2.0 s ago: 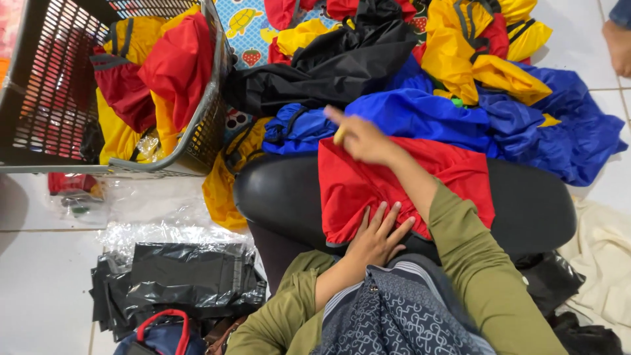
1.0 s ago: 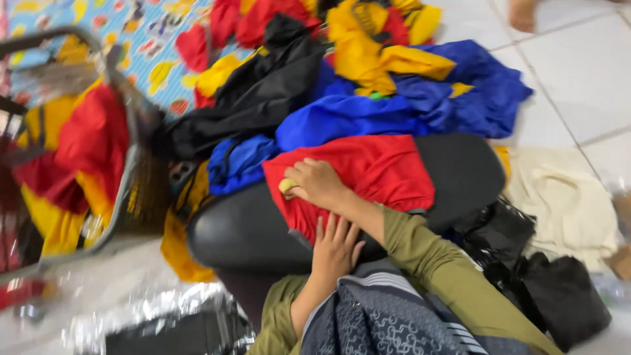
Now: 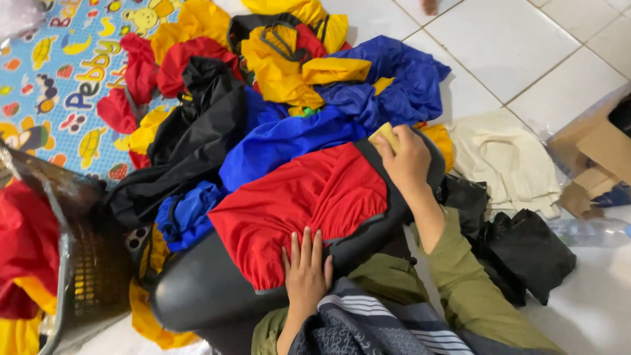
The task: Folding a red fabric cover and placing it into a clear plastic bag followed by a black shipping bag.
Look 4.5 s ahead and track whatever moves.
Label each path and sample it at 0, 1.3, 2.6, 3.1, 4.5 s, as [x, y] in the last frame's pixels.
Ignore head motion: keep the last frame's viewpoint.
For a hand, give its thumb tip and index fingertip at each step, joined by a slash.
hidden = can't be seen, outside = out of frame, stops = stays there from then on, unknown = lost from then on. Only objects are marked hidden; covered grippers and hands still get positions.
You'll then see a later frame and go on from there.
red fabric cover with gray trim: [299, 209] [299, 210] [266, 233] [265, 239] [267, 257]
yellow sponge: [385, 137] [399, 176] stops
left hand: [330, 256]/[318, 232] [361, 246]/[329, 213] [313, 290]/[283, 282] [301, 281]/[278, 265] [235, 282]/[215, 271]
right hand: [380, 137]/[395, 138] [361, 214]/[372, 189] [295, 299]/[275, 278] [313, 219]/[312, 196] [296, 231]/[307, 243]

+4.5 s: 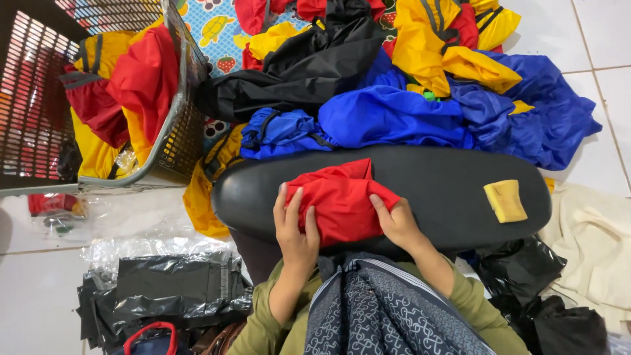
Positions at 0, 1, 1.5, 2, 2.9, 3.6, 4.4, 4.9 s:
red fabric cover with gray trim: [340, 202] [347, 197] [373, 196] [372, 195] [377, 195] [371, 197] [363, 228] [362, 214]
yellow sponge: [505, 201] [505, 201] [432, 183] [369, 172] [446, 174] [456, 199] stops
left hand: [308, 207]/[299, 188] [309, 197]/[308, 190] [353, 216]/[350, 197] [362, 224]/[334, 190] [355, 220]/[334, 193] [346, 192]/[333, 161] [333, 238]/[341, 223] [329, 217]/[324, 206]
right hand: [374, 195]/[374, 212] [429, 179]/[439, 160] [436, 188]/[441, 183] [368, 171]/[364, 167] [454, 167]/[458, 165] [391, 208]/[424, 179] [383, 248]/[377, 234] [394, 213]/[395, 231]

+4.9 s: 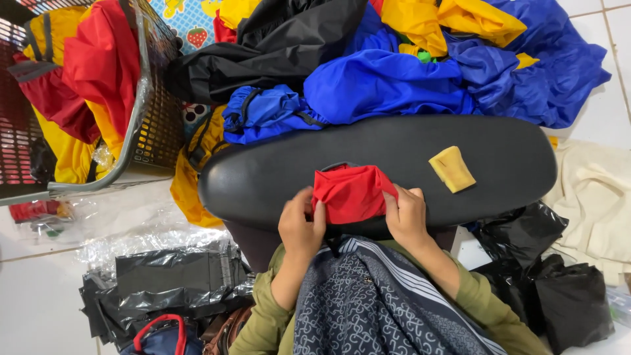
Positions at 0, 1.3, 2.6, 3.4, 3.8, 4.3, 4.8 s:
red fabric cover with gray trim: [353, 194] [362, 188] [364, 185] [354, 175] [335, 189] stops
yellow sponge: [452, 169] [452, 169] [393, 158] [405, 154] [335, 182] [348, 194] [426, 183]
left hand: [319, 201]/[312, 190] [351, 179]/[351, 168] [352, 191]/[336, 158] [350, 180]/[352, 179] [345, 219]/[353, 210] [347, 215]/[354, 208] [346, 210]/[352, 202]
right hand: [387, 190]/[389, 209] [373, 181]/[379, 160] [399, 154]/[402, 146] [408, 151]/[410, 141] [333, 186]/[336, 169] [348, 195]/[350, 183] [345, 242]/[341, 190]

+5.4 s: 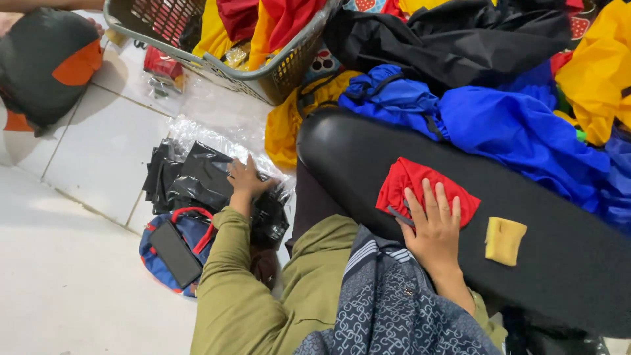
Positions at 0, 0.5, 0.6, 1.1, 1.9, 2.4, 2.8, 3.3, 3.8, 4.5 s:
red fabric cover with gray trim: [426, 195] [425, 193] [424, 193] [433, 200] [462, 214] [487, 219] [441, 242] [434, 233] [450, 220] [449, 218]
clear plastic bag: hidden [221, 153] [218, 156] [414, 90] [363, 152] [365, 145] [403, 153] [407, 154] [409, 166] [416, 169]
left hand: [276, 181]/[248, 157] [241, 156]/[230, 138] [239, 147]/[226, 121] [419, 159]/[446, 106] [341, 144]/[305, 119] [391, 188]/[397, 179] [430, 209]/[445, 196] [404, 209]/[375, 192] [428, 225]/[416, 207] [405, 218]/[405, 203]
right hand: [398, 217]/[406, 189] [398, 215]/[406, 188] [397, 215]/[405, 188] [433, 223]/[414, 198] [461, 230]/[461, 207] [518, 217]/[548, 218] [459, 230]/[461, 209] [456, 226]/[443, 220] [443, 232]/[463, 219] [447, 226]/[456, 225]

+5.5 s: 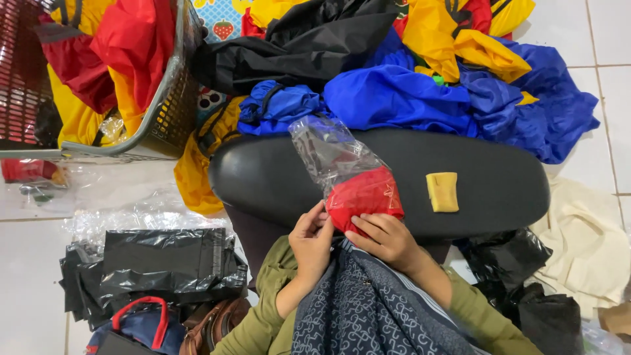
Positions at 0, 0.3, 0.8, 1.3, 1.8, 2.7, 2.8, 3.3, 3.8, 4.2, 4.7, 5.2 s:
red fabric cover with gray trim: [365, 199] [360, 195] [353, 201] [341, 211] [340, 204] [328, 185] [327, 185] [305, 155] [308, 159] [309, 158] [343, 193] [340, 198]
clear plastic bag: [343, 173] [341, 173] [340, 173] [325, 184] [325, 179] [320, 185] [321, 185] [321, 189] [332, 196] [332, 192] [354, 221] [348, 224]
left hand: [332, 216]/[322, 202] [331, 222]/[323, 218] [354, 235]/[354, 243] [349, 248]/[346, 227] [363, 235]/[358, 223] [354, 260]/[369, 258] [356, 259]/[366, 261] [358, 261]/[360, 268] [276, 228]/[265, 206] [305, 207]/[309, 202] [321, 234]/[326, 222] [316, 244]/[326, 226]
right hand: [355, 240]/[347, 234] [345, 221]/[336, 214] [364, 218]/[352, 206] [343, 242]/[335, 223] [347, 219]/[336, 200] [343, 192]/[316, 180] [337, 210]/[310, 192] [333, 175]/[288, 161] [367, 277]/[349, 262] [358, 176]/[354, 170] [391, 221]/[392, 215] [382, 228]/[379, 228]

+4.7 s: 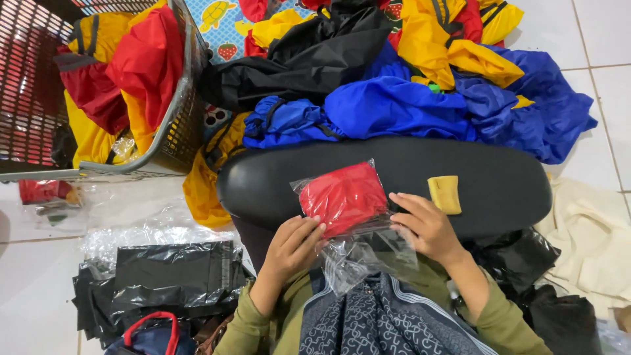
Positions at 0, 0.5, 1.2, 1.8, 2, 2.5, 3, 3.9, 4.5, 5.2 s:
red fabric cover with gray trim: [343, 198] [340, 204] [338, 201] [342, 196] [342, 196] [344, 193] [345, 197] [342, 198] [370, 206] [362, 210]
clear plastic bag: [355, 225] [349, 228] [342, 196] [336, 181] [337, 178] [337, 176] [338, 176] [338, 182] [370, 208] [362, 213]
left hand: [324, 238]/[328, 226] [319, 248]/[328, 231] [304, 203]/[302, 189] [351, 209]/[356, 185] [353, 207]/[357, 183] [351, 209]/[346, 179] [353, 206]/[345, 178] [338, 232]/[332, 188] [338, 214]/[336, 203] [320, 210]/[330, 205]
right hand: [391, 224]/[392, 218] [382, 231]/[380, 232] [369, 188]/[374, 193] [374, 181]/[376, 180] [374, 199]/[377, 187] [351, 208]/[360, 173] [346, 213]/[345, 180] [352, 226]/[350, 187] [417, 238]/[393, 179] [394, 209]/[377, 204]

